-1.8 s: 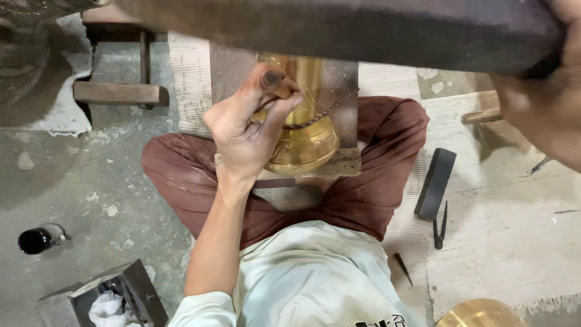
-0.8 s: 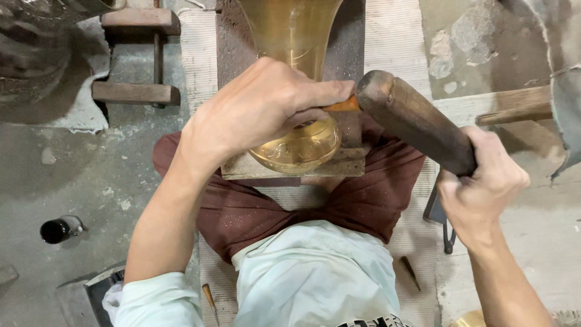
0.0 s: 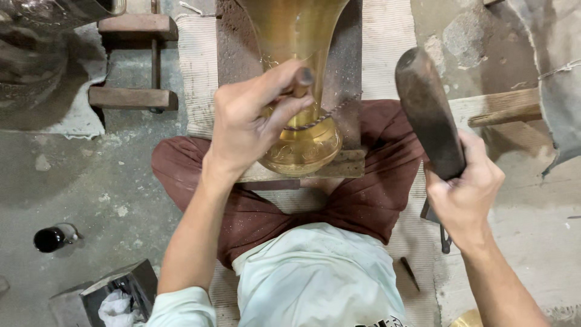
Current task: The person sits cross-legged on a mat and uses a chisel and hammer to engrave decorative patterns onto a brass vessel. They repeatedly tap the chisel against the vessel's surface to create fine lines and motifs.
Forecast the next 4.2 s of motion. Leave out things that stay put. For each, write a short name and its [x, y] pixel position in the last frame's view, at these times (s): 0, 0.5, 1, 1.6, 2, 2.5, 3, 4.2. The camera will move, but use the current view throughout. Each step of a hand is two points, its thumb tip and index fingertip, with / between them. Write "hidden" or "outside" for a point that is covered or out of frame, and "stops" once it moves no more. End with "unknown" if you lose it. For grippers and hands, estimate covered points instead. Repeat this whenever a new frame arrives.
orange-handled engraving chisel: [300, 87] [282, 98] [272, 101] [260, 104] [285, 91] [306, 104] [304, 106] [297, 76]
dark wooden mallet stick: [429, 114] [413, 57] [322, 54] [376, 59] [378, 95] [432, 89] [522, 141] [502, 106]
left hand: [313, 100]/[309, 68] [296, 103]/[278, 81] [292, 105]/[277, 100] [283, 101]/[267, 88] [292, 106]/[288, 66] [298, 116]/[306, 92] [298, 123]/[315, 91] [298, 93]/[303, 48]
right hand: [436, 158]/[446, 135] [469, 105]/[473, 67] [478, 96]/[453, 44] [475, 109]/[484, 58] [411, 133]/[431, 112] [442, 125]/[465, 113] [446, 149]/[461, 150] [394, 140]/[412, 131]

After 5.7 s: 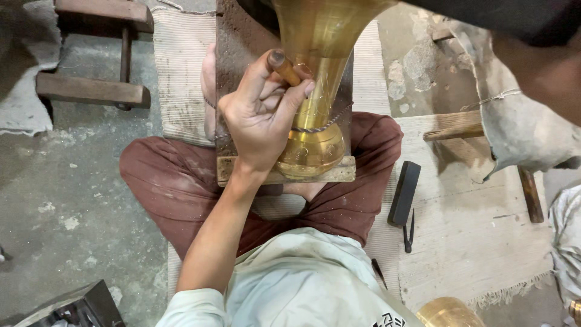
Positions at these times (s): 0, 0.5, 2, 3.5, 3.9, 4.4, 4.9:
orange-handled engraving chisel: [288, 72] [285, 79] [286, 88] [386, 84] [381, 94] [360, 51] [360, 56]
dark wooden mallet stick: [504, 15] [409, 14] [391, 49] [471, 100] [493, 119] [376, 113] [434, 59]
left hand: [306, 80]/[289, 48] [302, 83]/[282, 61] [308, 85]/[293, 73] [374, 100]/[405, 62] [368, 108]/[403, 76] [352, 76]/[368, 23] [353, 77]/[371, 30]
right hand: [499, 52]/[496, 33] [495, 45]/[489, 30] [488, 72]/[481, 35] [424, 147]/[438, 135] [423, 157]/[440, 143] [394, 157]/[408, 120] [476, 100]/[508, 66]

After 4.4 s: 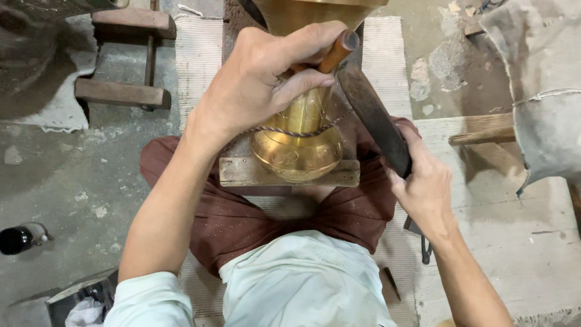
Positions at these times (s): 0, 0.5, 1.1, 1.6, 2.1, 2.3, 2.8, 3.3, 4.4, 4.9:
orange-handled engraving chisel: [332, 58] [333, 63] [329, 69] [318, 71] [281, 62] [289, 57] [296, 66] [304, 64] [344, 75] [373, 101]
dark wooden mallet stick: [375, 118] [424, 64] [438, 69] [490, 54] [476, 31] [467, 16] [409, 27] [520, 42] [487, 74] [380, 141]
left hand: [328, 83]/[335, 30] [330, 84]/[339, 37] [321, 90]/[333, 47] [312, 94]/[316, 56] [302, 72]/[273, 35] [306, 72]/[283, 30] [308, 73]/[293, 44] [314, 77]/[299, 40] [340, 93]/[345, 57] [357, 117]/[395, 89]
right hand: [394, 164]/[407, 126] [472, 107]/[501, 72] [469, 103]/[494, 60] [462, 103]/[480, 39] [504, 59]/[489, 14] [551, 58]/[537, 20] [534, 68]/[530, 50] [503, 69]/[501, 58] [486, 105]/[488, 74] [380, 166]/[397, 137]

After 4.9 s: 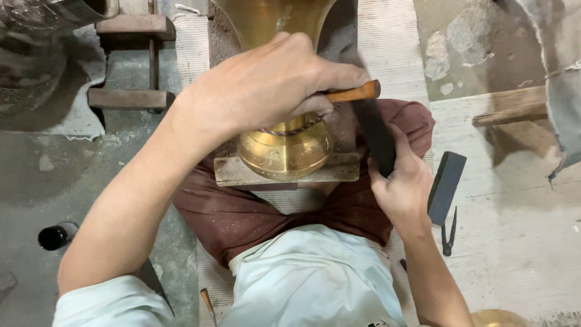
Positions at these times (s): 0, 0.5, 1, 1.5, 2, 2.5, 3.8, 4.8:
orange-handled engraving chisel: [345, 94] [348, 102] [273, 92] [271, 98] [272, 102] hidden [348, 109] [355, 110]
dark wooden mallet stick: [374, 132] [492, 132] [433, 102] [489, 61] [368, 75] [358, 94] [449, 146] [417, 165]
left hand: [330, 113]/[369, 80] [313, 94]/[369, 84] [295, 91]/[279, 60] [289, 96]/[272, 87] [292, 95]/[282, 83] [286, 105]/[277, 97] [311, 105]/[360, 102] [334, 105]/[369, 106]
right hand: [375, 160]/[391, 127] [416, 162]/[443, 141] [405, 157]/[422, 127] [463, 102]/[475, 82] [490, 96]/[455, 39] [480, 92]/[460, 48] [388, 174]/[411, 162] [374, 186]/[399, 173]

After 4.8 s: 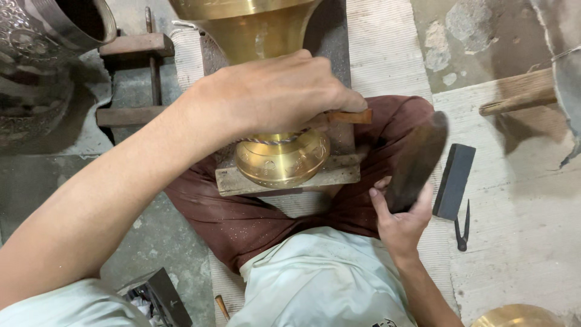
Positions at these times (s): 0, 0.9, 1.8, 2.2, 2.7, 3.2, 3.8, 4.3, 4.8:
orange-handled engraving chisel: [343, 116] [276, 110] [280, 115] [283, 113] hidden hidden [231, 101] [276, 108] [281, 115]
dark wooden mallet stick: [417, 163] [418, 123] [347, 75] [345, 70] [352, 106] [364, 93] [529, 105] [361, 99] [452, 107]
left hand: [322, 113]/[357, 111] [297, 111]/[286, 89] [288, 118]/[280, 111] [289, 119]/[280, 121] [292, 124]/[285, 121] [297, 124]/[287, 122] [258, 103]/[246, 84] [275, 125]/[278, 85] [277, 126]/[285, 96]
right hand: [375, 187]/[399, 173] [384, 165]/[405, 140] [439, 90]/[427, 47] [438, 95]/[434, 54] [436, 100]/[442, 73] [437, 106]/[441, 75] [396, 137]/[424, 122] [385, 147]/[396, 120] [424, 139]/[448, 118]

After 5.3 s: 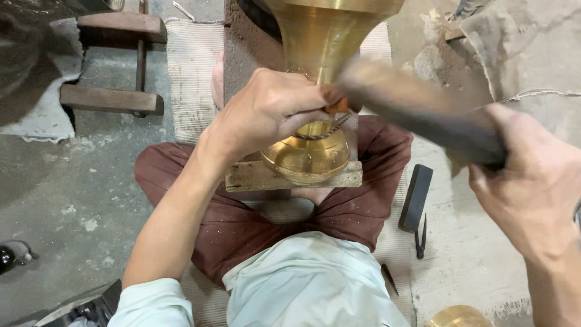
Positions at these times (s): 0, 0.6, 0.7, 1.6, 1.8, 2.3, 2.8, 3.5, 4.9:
orange-handled engraving chisel: [336, 105] [326, 100] [311, 97] [279, 91] [277, 94] [311, 92] [340, 101] [355, 128] [338, 127]
dark wooden mallet stick: [422, 114] [471, 87] [408, 93] [374, 39] [359, 49] [434, 34] [422, 104] [452, 165] [408, 150]
left hand: [331, 116]/[347, 90] [318, 112]/[329, 85] [314, 105]/[318, 81] [296, 103]/[288, 83] [294, 103]/[278, 75] [315, 105]/[309, 71] [335, 115]/[347, 80] [332, 128]/[372, 121] [326, 130]/[354, 114]
right hand: [472, 150]/[494, 116] [468, 134]/[490, 100] [473, 118]/[485, 83] [475, 55]/[468, 12] [466, 50]/[453, 15] [484, 70]/[484, 34] [470, 146]/[488, 123] [429, 187]/[447, 177] [441, 177]/[457, 165]

